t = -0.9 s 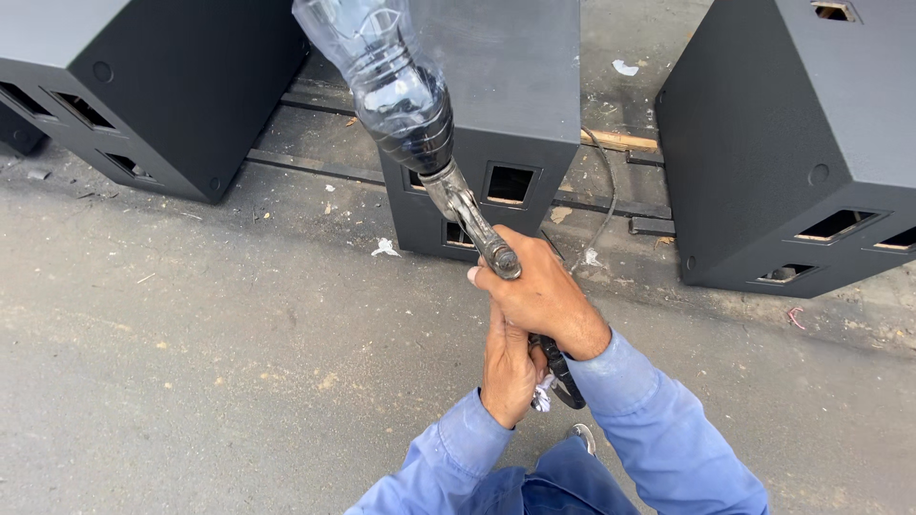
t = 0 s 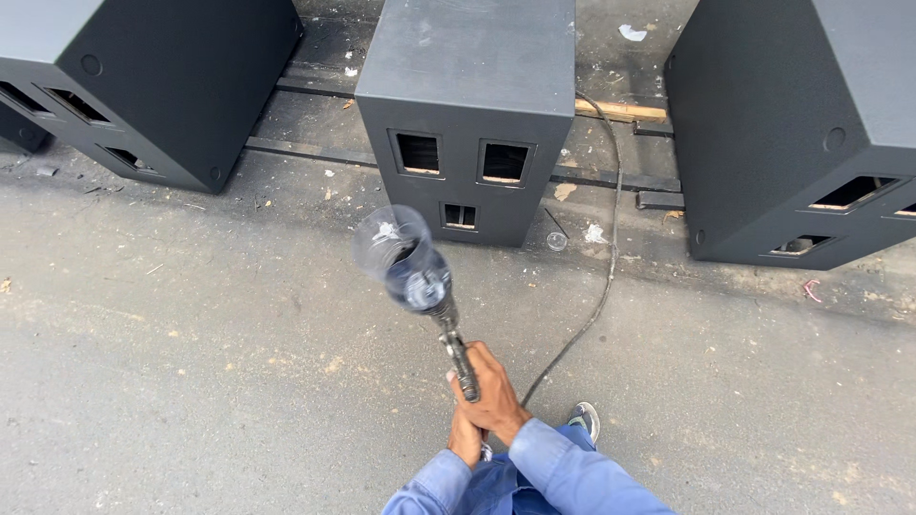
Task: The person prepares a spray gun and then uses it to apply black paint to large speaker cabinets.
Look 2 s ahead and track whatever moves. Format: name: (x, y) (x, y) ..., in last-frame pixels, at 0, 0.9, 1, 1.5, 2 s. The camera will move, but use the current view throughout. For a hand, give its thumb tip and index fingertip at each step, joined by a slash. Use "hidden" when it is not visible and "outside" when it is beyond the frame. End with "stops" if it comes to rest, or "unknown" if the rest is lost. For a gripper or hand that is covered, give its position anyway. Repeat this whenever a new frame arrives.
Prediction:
spray gun with plastic bottle cup: (438, 303) (419, 343) (405, 347) (411, 344) (455, 345)
black air hose: (598, 308) (567, 316) (549, 319) (516, 322) (523, 307)
left hand: (473, 388)/(495, 393) (453, 413)/(461, 413) (432, 410)/(448, 421) (415, 399)/(432, 403) (428, 396)/(443, 396)
right hand: (453, 370)/(461, 369) (433, 392)/(435, 379) (414, 391)/(417, 384) (400, 377)/(408, 377) (428, 381)/(434, 379)

